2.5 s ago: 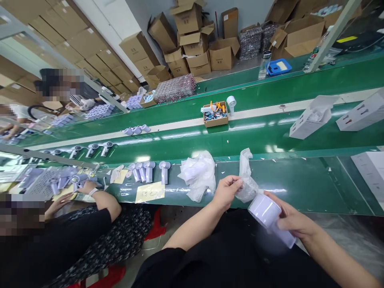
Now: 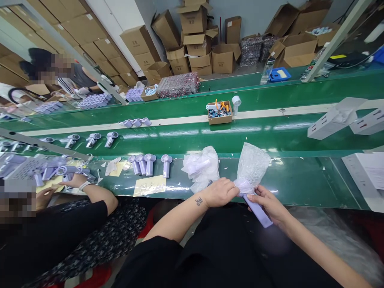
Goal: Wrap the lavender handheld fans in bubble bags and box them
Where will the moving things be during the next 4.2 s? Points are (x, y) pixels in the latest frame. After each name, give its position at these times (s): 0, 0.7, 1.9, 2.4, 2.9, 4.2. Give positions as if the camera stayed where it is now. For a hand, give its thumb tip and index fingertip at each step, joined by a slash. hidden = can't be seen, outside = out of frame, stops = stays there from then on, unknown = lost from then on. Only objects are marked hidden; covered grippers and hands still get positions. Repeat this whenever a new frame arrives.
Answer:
lavender handheld fan: (254, 204) (271, 204) (289, 144) (270, 151) (246, 143) (266, 135)
clear bubble bag: (251, 167) (254, 177) (289, 143) (271, 150) (247, 141) (267, 134)
flat white product box: hidden hidden (335, 160) (245, 168) (249, 162) (264, 149)
left hand: (236, 194)/(236, 196) (263, 190)/(270, 189) (286, 143)/(279, 144) (266, 148)/(263, 147) (237, 138)/(233, 141) (268, 144)/(260, 143)
right hand: (250, 195)/(248, 187) (267, 191)/(272, 195) (333, 170)/(338, 169) (261, 174)/(268, 167) (251, 168)/(254, 165) (259, 158)/(261, 143)

